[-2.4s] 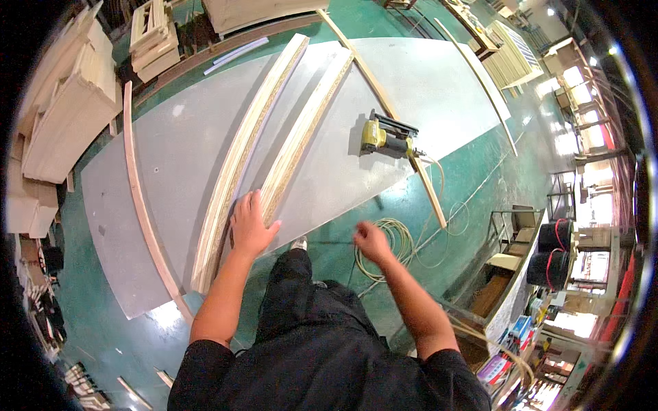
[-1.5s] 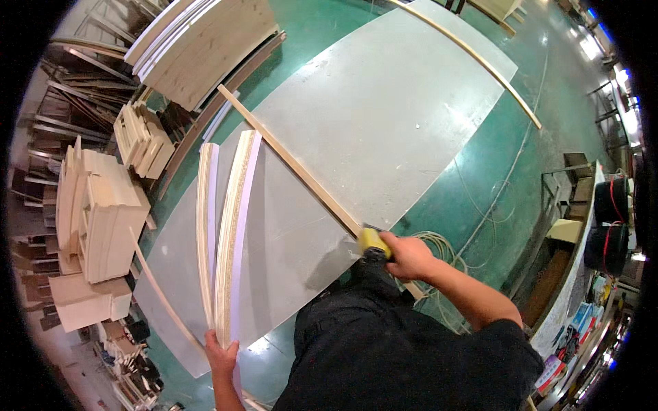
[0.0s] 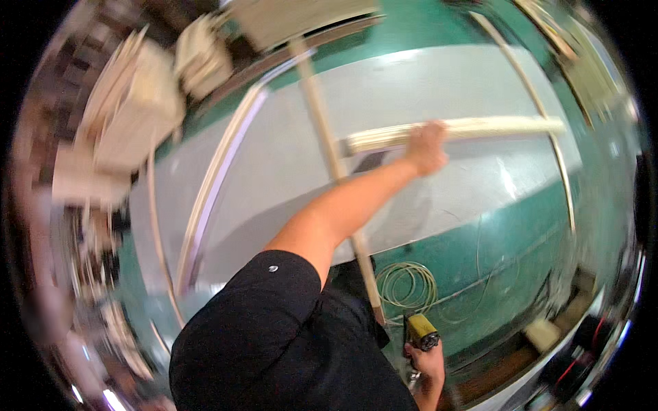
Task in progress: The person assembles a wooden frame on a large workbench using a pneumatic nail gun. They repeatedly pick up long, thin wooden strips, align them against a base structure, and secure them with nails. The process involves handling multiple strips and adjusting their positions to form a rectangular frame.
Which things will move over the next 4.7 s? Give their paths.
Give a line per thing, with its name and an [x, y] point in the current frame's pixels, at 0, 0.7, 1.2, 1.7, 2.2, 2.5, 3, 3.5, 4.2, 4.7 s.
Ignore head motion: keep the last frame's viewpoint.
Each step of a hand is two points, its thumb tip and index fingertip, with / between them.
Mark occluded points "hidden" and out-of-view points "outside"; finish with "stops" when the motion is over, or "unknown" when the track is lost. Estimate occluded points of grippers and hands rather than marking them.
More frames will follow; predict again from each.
yellow pneumatic nail gun: [421, 335] [310, 285] [225, 272] [197, 274] [194, 276] [194, 279] [194, 279] [194, 279] [233, 184] [231, 226]
laminated wooden strip bundle: [214, 180] [214, 180] [213, 227] [213, 222] [223, 211] [232, 235] [232, 236] [230, 239] [248, 203] [254, 233]
left hand: [440, 152]/[443, 127] [205, 288]/[195, 282] [208, 295]/[196, 284] [208, 290]/[191, 281] [209, 289]/[196, 280] [210, 287]/[197, 278] [209, 288]/[196, 278] [211, 286]/[197, 278] [227, 223]/[216, 212] [236, 253]/[224, 236]
right hand: [407, 346]/[413, 334] [303, 301]/[307, 295] [225, 291]/[230, 282] [201, 277]/[194, 269] [198, 279]/[191, 274] [196, 281]/[191, 278] [193, 279]/[192, 278] [193, 278]/[192, 277] [239, 183]/[230, 182] [235, 223]/[228, 223]

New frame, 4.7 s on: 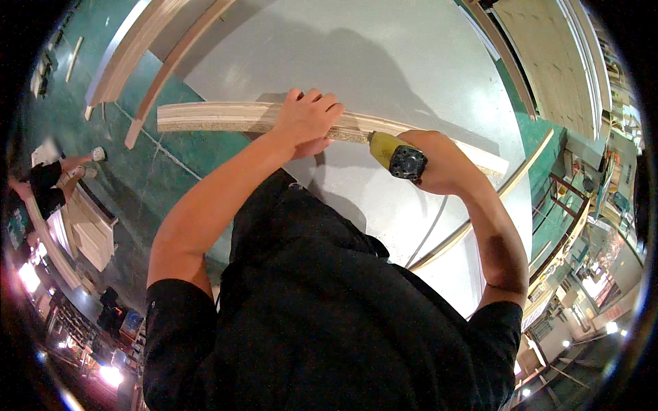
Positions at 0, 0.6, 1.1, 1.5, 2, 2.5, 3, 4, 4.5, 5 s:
yellow pneumatic nail gun: [397, 155] [405, 160] [442, 168] [488, 197] [492, 192] [492, 188] [463, 238] [402, 248] [402, 230] [252, 159]
laminated wooden strip bundle: [344, 124] [347, 124] [339, 128] [352, 128] [358, 131] [358, 130] [379, 138] [378, 102] [332, 141] [258, 128]
left hand: [327, 140]/[339, 108] [333, 135]/[340, 113] [320, 135]/[331, 109] [414, 161]/[432, 132] [419, 158]/[428, 141] [418, 161]/[432, 138] [346, 148]/[368, 112] [312, 101]/[340, 68] [343, 167]/[363, 135] [191, 137]/[188, 108]
right hand: [410, 169]/[400, 150] [412, 172]/[405, 154] [446, 187]/[443, 164] [495, 205]/[492, 186] [499, 200]/[495, 181] [501, 198]/[494, 185] [459, 255]/[468, 230] [400, 264]/[404, 241] [397, 251]/[401, 217] [263, 177]/[252, 153]

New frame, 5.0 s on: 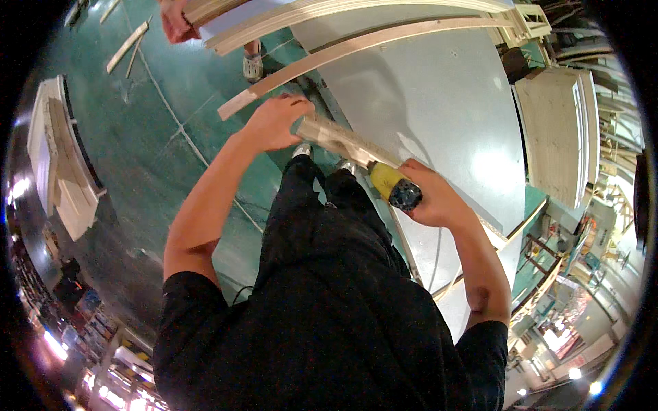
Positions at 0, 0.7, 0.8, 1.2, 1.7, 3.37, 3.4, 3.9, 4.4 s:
yellow pneumatic nail gun: [394, 185] [359, 187] [360, 187] [359, 188] [459, 233] [498, 238] [501, 240] [511, 241] [511, 240]
laminated wooden strip bundle: [365, 154] [330, 176] [331, 176] [330, 175] [421, 199] [434, 202] stops
left hand: [301, 137]/[312, 108] [318, 187]/[320, 153] [319, 187]/[321, 153] [321, 186]/[322, 155] [354, 193]/[366, 157] [413, 207]/[432, 187] [412, 206]/[431, 187] stops
right hand: [401, 202]/[395, 179] [372, 207]/[360, 179] [370, 207]/[360, 181] [374, 205]/[363, 180] [462, 245]/[461, 228] [498, 250]/[499, 232] [501, 252]/[502, 233] [513, 246]/[512, 237] [515, 246]/[513, 233]

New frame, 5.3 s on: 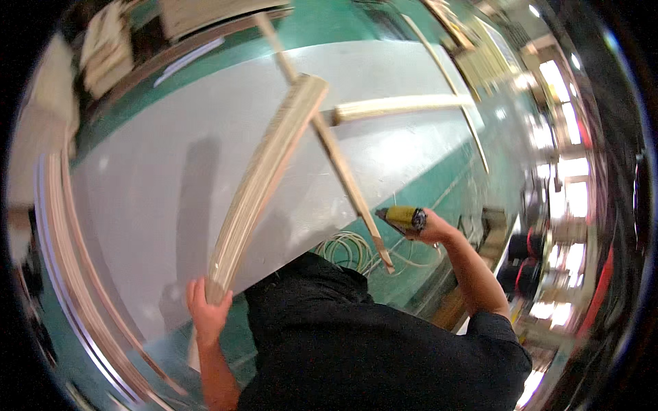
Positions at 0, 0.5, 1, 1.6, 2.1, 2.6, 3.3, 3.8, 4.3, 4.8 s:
yellow pneumatic nail gun: [404, 219] [396, 298] [386, 292] [394, 284] hidden hidden [339, 249] [351, 173] [344, 184] [344, 184]
laminated wooden strip bundle: [257, 185] [420, 144] [423, 117] [413, 121] stops
left hand: [226, 293]/[202, 276] [363, 189]/[355, 163] [416, 123]/[412, 109] [365, 168]/[365, 156] [166, 283]/[156, 282] [144, 387]/[152, 400] [143, 380]/[125, 380] [141, 383]/[125, 382] [151, 402]/[132, 400] [153, 394]/[137, 398]
right hand: [406, 235]/[403, 221] [396, 305]/[400, 304] [388, 299]/[386, 290] [393, 292]/[393, 291] [371, 265]/[370, 261] [339, 270]/[339, 266] [341, 259]/[340, 251] [352, 178]/[358, 158] [281, 209]/[277, 182] [91, 302]/[99, 286]

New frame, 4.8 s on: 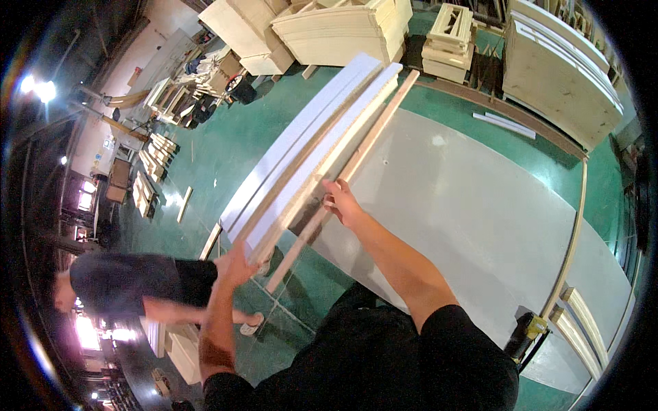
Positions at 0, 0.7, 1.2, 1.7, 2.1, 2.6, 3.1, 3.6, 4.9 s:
plain wooden strip bundle: [327, 166] [391, 219] [478, 247] [463, 250] [470, 260] [469, 262] [462, 267] [462, 267] [457, 282]
lavender-faced particleboard strip: [318, 156] [407, 207] [460, 224] [445, 212] [440, 214] [453, 231] [457, 231] [448, 236] [459, 273]
lavender-faced particleboard strip: hidden hidden [451, 216] [436, 202] [429, 190] [427, 225] stops
left hand: [260, 264]/[243, 246] [288, 284]/[281, 268] [341, 295]/[336, 281] [324, 270]/[323, 262] [317, 254]/[316, 243] [338, 287]/[347, 271] [345, 279]/[351, 264] [341, 274]/[344, 263] [348, 298]/[338, 286]
right hand: [325, 182]/[335, 181] [381, 210]/[381, 211] [440, 250]/[449, 254] [437, 248]/[448, 257] [443, 260]/[450, 275] [459, 271]/[466, 275] [463, 247]/[457, 239] [457, 243]/[453, 236] [473, 288]/[477, 261]

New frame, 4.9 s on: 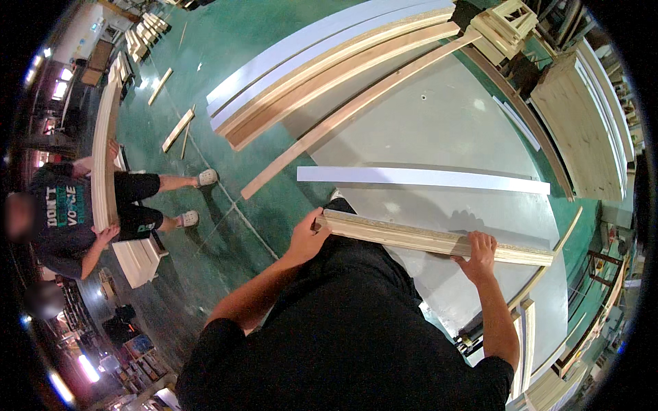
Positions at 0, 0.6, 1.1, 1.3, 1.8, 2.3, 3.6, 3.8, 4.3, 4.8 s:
lavender-faced particleboard strip: [427, 177] [427, 177] [422, 196] [429, 201] [447, 212] [439, 198] [429, 169] [424, 168] [419, 177] [419, 171]
plain wooden strip bundle: [334, 74] [334, 74] [334, 76] [339, 74] [357, 86] [452, 122] [438, 166] [428, 165] [421, 171] [422, 167]
left hand: [329, 228]/[320, 211] [302, 198]/[297, 185] [300, 116]/[290, 93] [304, 113]/[292, 92] [296, 136]/[289, 116] [383, 160]/[377, 134] [363, 204]/[374, 171] [322, 206]/[323, 179] [295, 216]/[289, 205] [298, 204]/[290, 195]
right hand: [456, 258]/[469, 235] [440, 219]/[448, 194] [446, 207]/[446, 189] [451, 213]/[451, 196] [465, 222]/[462, 210] [444, 215]/[442, 208] [442, 178]/[439, 162] [457, 185]/[456, 148] [477, 179]/[480, 146] [473, 178]/[477, 150]

